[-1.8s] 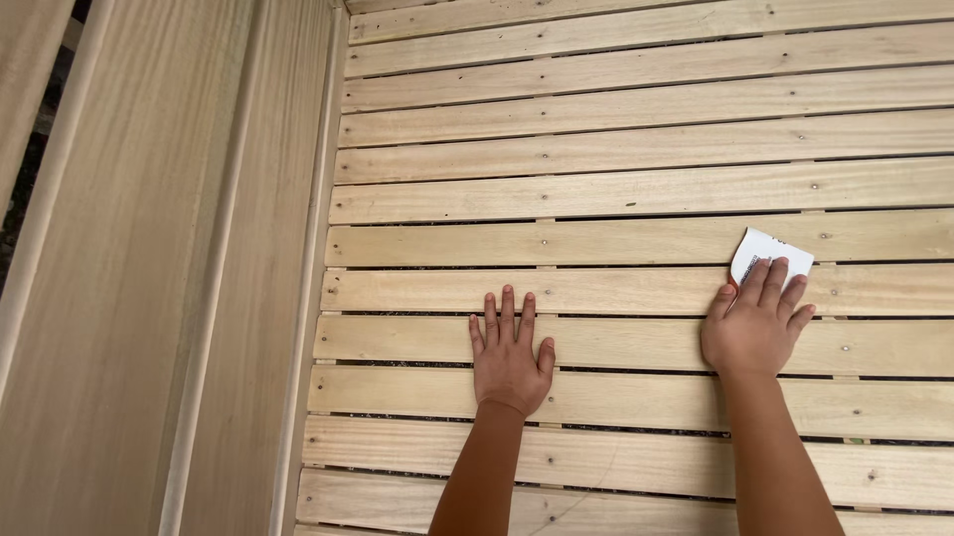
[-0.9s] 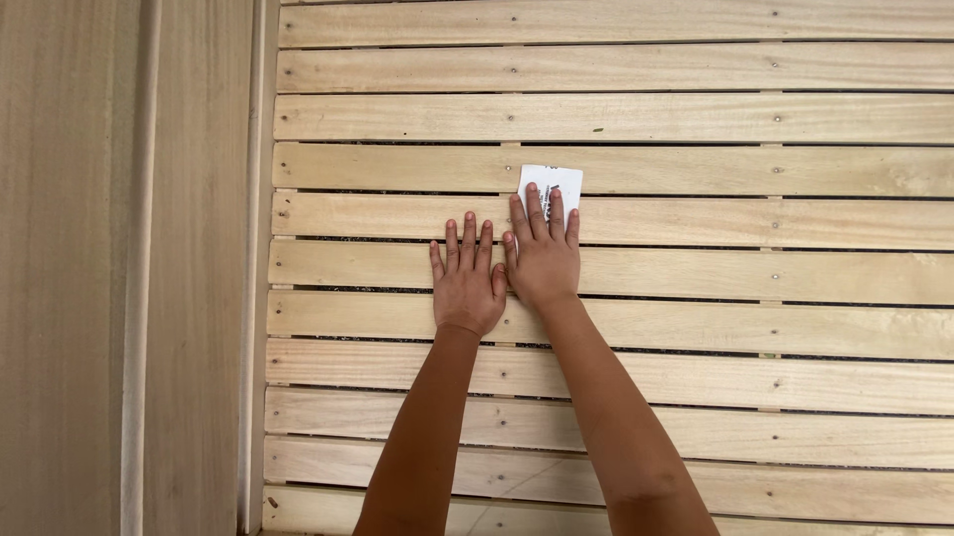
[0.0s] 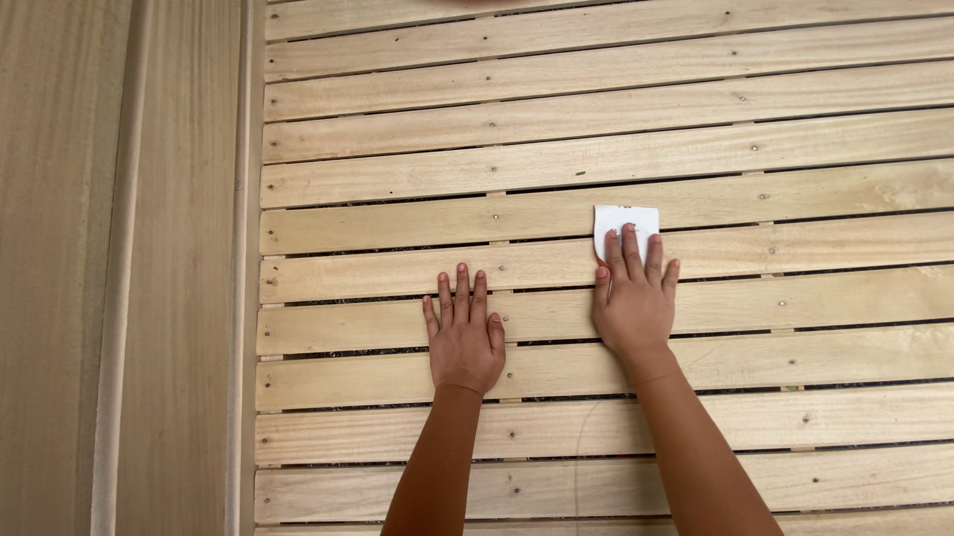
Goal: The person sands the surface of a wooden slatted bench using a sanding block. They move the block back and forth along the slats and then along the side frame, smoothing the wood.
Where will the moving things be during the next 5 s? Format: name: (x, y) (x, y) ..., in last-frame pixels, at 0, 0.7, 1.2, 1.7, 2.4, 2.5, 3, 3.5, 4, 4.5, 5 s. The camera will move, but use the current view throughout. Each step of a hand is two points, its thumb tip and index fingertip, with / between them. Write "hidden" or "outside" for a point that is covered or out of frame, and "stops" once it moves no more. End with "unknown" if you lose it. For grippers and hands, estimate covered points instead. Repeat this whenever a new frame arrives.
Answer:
white folded sandpaper sheet: (626, 235) (587, 243) (607, 234) (649, 232) (672, 231) (747, 234) (625, 243) (554, 267) (754, 275) (783, 321) (606, 357)
left hand: (493, 315)/(478, 272) (492, 317)/(476, 274) (494, 314)/(477, 271) (493, 314)/(477, 272) (497, 312)/(481, 270) (497, 314)/(481, 272) (496, 313)/(480, 269) (495, 313)/(478, 272) (494, 309)/(478, 268) (502, 340)/(479, 298) (502, 394)/(483, 351)
right hand: (604, 267)/(615, 233) (554, 279)/(557, 243) (560, 271)/(577, 234) (610, 265)/(623, 231) (640, 264)/(655, 231) (700, 250)/(728, 221) (587, 278)/(589, 245) (519, 306)/(525, 265) (689, 284)/(726, 257) (727, 330)/(754, 298) (573, 398)/(573, 355)

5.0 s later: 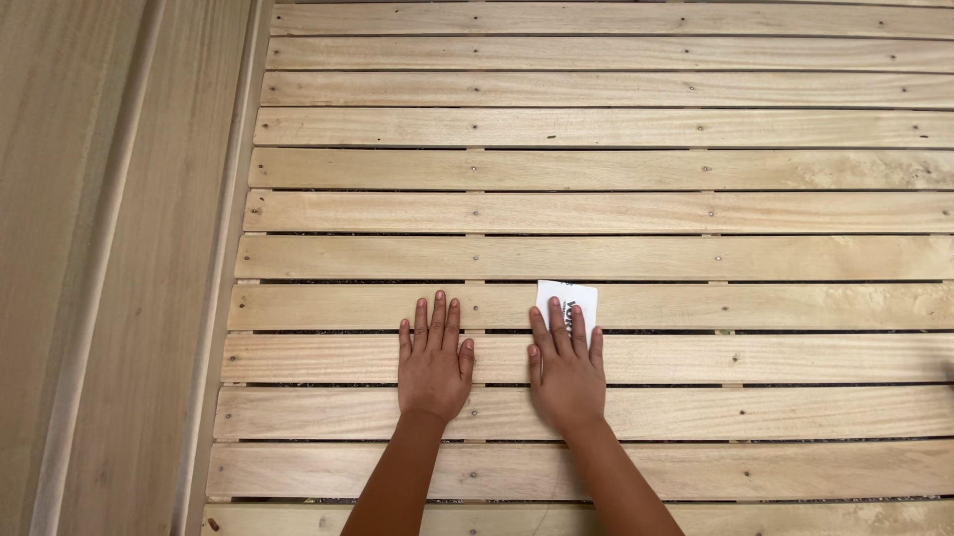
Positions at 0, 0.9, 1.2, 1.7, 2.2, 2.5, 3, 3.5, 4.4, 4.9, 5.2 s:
white folded sandpaper sheet: (566, 311) (733, 344) (585, 328) (699, 345) (631, 323) (680, 328) (718, 330) (556, 320) (697, 315) (550, 310) (741, 333)
right hand: (534, 347)/(537, 311) (679, 348)/(713, 325) (530, 355)/(557, 320) (643, 345)/(683, 325) (583, 347)/(602, 313) (624, 334)/(661, 313) (670, 336)/(700, 314) (524, 356)/(535, 318) (651, 329)/(681, 304) (518, 350)/(526, 313) (682, 331)/(726, 314)

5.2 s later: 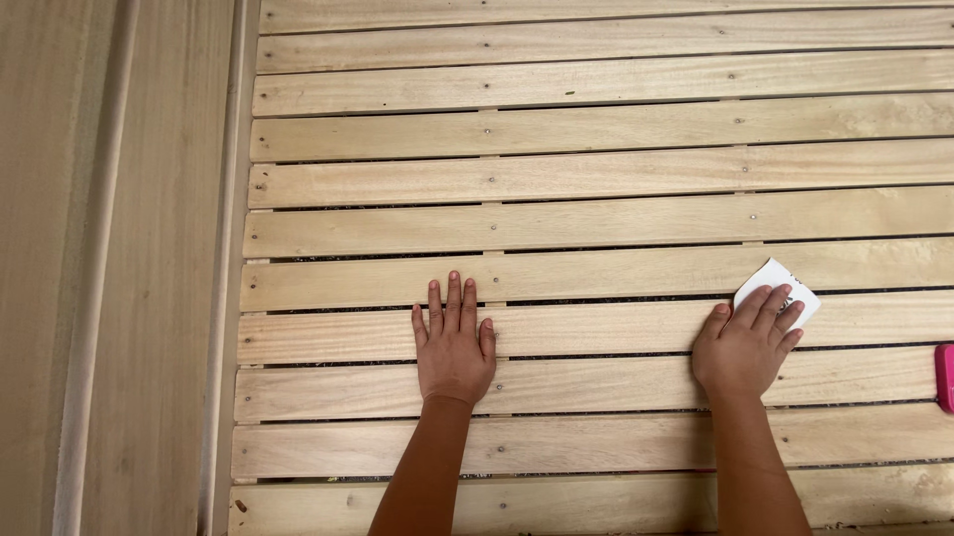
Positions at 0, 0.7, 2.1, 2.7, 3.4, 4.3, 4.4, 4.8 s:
white folded sandpaper sheet: (775, 296) (789, 298) (813, 343) (754, 357) (712, 353) (794, 413) (693, 387) (728, 381)
left hand: (487, 321)/(468, 280) (487, 321)/(467, 279) (485, 346)/(462, 305) (481, 392)/(460, 350) (479, 387)/(461, 344) (484, 386)/(464, 343) (484, 386)/(462, 343) (472, 385)/(454, 341)
right hand: (712, 296)/(757, 277) (733, 298)/(779, 283) (758, 347)/(800, 327) (699, 362)/(734, 335) (666, 369)/(695, 336) (735, 389)/(792, 387) (624, 386)/(670, 365) (673, 384)/(713, 359)

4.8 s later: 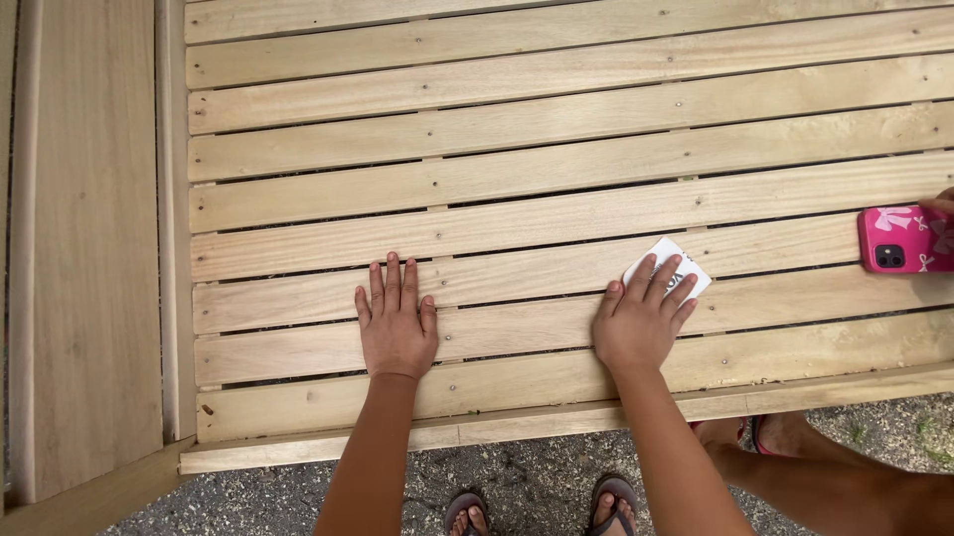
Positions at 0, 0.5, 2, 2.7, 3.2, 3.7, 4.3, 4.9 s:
white folded sandpaper sheet: (668, 272) (621, 289) (797, 265) (783, 231) (682, 218) (929, 190) (900, 242) (692, 296)
left hand: (427, 298)/(409, 259) (512, 290)/(478, 256) (602, 284)/(575, 241) (605, 252)/(591, 212) (614, 240)/(588, 198) (615, 240)/(590, 197) (587, 266)/(575, 226) (480, 347)/(467, 302)
right hand: (617, 280)/(656, 256) (567, 302)/(598, 272) (742, 265)/(777, 243) (731, 242)/(754, 215) (635, 248)/(657, 212) (869, 191)/(912, 177) (848, 252)/(882, 231) (646, 319)/(666, 282)

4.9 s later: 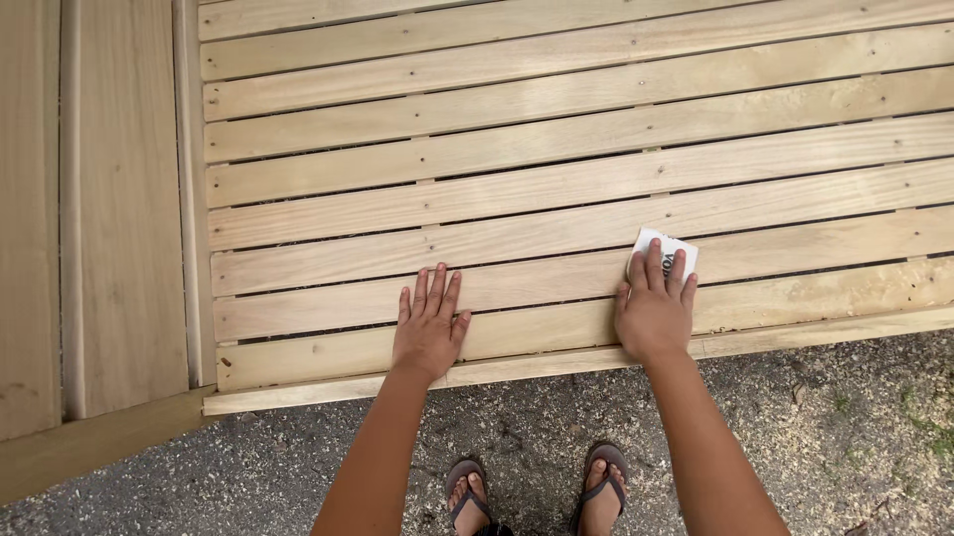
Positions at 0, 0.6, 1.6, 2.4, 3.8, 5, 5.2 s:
white folded sandpaper sheet: (663, 261) (584, 324) (530, 344) (638, 358) (737, 349) (432, 365) (499, 352)
left hand: (469, 312)/(457, 272) (427, 336)/(410, 298) (504, 357)/(507, 318) (429, 363)/(410, 323) (490, 363)/(491, 353) (328, 374)/(296, 342) (315, 378)/(287, 344)
right hand: (622, 283)/(640, 249) (552, 354)/(570, 319) (556, 401)/(534, 376) (608, 366)/(587, 321) (710, 354)/(701, 318) (437, 393)/(418, 357) (515, 372)/(494, 346)

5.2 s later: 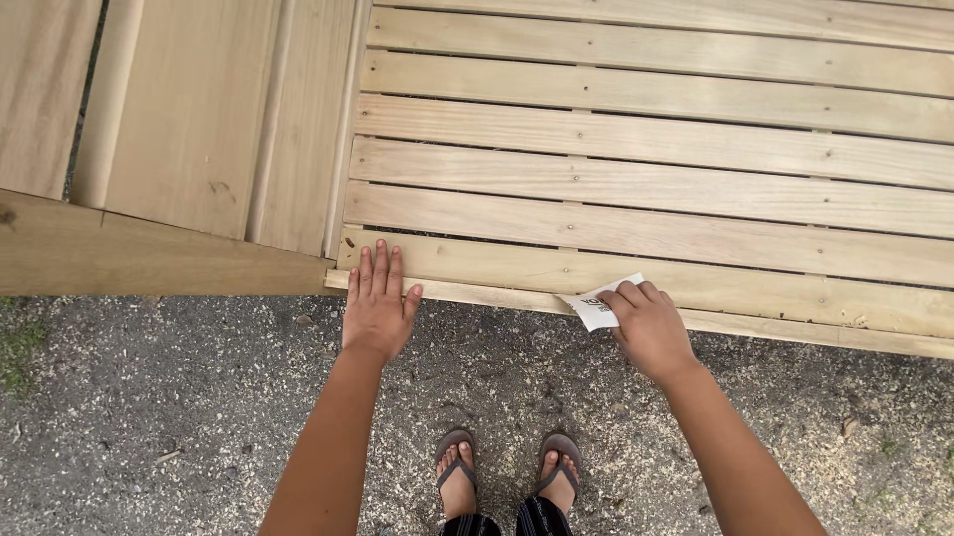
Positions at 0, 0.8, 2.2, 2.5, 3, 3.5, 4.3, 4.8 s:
white folded sandpaper sheet: (605, 302) (550, 297) (503, 299) (429, 288) (477, 294) (501, 309) (688, 333) (665, 317)
left hand: (417, 284)/(394, 246) (391, 262)/(380, 232) (373, 258)/(371, 235) (372, 254)/(372, 233) (376, 255)/(376, 234) (415, 258)/(414, 238) (455, 284)/(453, 281) (447, 284)/(447, 280)
right hand: (617, 325)/(602, 295) (544, 317)/(529, 289) (513, 308)/(505, 290) (409, 295)/(403, 280) (465, 297)/(454, 279) (513, 314)/(501, 293) (655, 339)/(689, 289) (658, 324)/(650, 271)

